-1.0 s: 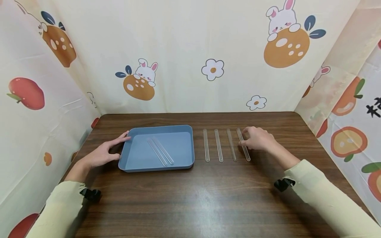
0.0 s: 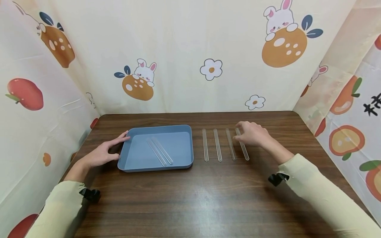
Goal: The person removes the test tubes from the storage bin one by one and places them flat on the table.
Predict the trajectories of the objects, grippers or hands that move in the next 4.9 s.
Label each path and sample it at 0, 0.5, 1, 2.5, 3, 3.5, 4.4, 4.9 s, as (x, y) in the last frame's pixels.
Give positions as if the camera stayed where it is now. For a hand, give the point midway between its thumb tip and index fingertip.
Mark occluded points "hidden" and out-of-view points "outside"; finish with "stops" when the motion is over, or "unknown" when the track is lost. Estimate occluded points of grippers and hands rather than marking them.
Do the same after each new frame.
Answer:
right hand: (236, 132) (228, 131) (221, 130) (197, 134) (190, 135) (185, 134) (172, 138) (167, 139)

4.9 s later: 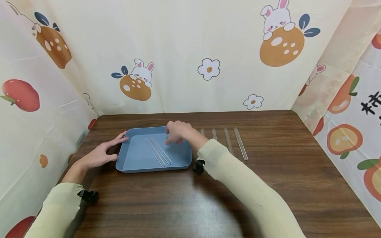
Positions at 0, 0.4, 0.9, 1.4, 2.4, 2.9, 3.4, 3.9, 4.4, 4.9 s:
clear glass test tube: (161, 151) (161, 151) (161, 151) (161, 151) (164, 150) (164, 149) (165, 146) (169, 143) (175, 142) (183, 141)
right hand: (165, 139) (163, 140) (159, 142) (158, 145) (158, 145) (157, 145) (159, 141) (162, 140) (167, 139) (176, 138)

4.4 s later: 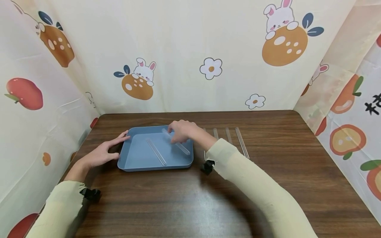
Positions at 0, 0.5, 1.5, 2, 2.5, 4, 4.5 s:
clear glass test tube: (176, 141) (184, 141) (206, 139) (219, 139) (233, 141) (256, 141) (255, 140)
right hand: (169, 138) (177, 137) (200, 135) (215, 134) (229, 136) (254, 134) (253, 134)

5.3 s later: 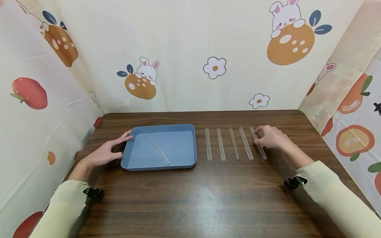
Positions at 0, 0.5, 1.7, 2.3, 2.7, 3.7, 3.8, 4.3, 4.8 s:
right hand: (256, 137) (256, 137) (259, 130) (251, 129) (242, 129) (220, 128) (217, 129) (205, 130) (193, 132)

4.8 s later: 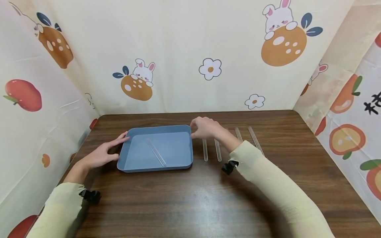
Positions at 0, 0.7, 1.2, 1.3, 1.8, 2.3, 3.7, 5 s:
clear glass test tube: (156, 152) (156, 152) (156, 152) (156, 152) (156, 152) (158, 152) (158, 151) (173, 143)
right hand: (190, 133) (172, 135) (162, 139) (160, 139) (151, 144) (150, 149) (151, 147) (167, 139)

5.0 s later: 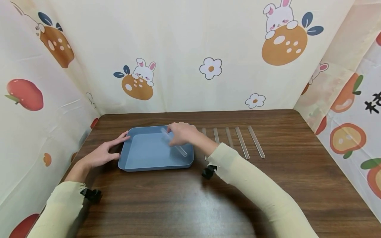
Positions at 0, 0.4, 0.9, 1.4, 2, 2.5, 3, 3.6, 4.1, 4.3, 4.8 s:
clear glass test tube: (174, 142) (179, 142) (189, 139) (203, 138) (221, 140) (239, 140) (257, 141) (269, 141) stops
right hand: (168, 139) (173, 137) (184, 135) (198, 134) (218, 135) (237, 135) (254, 136) (268, 135) stops

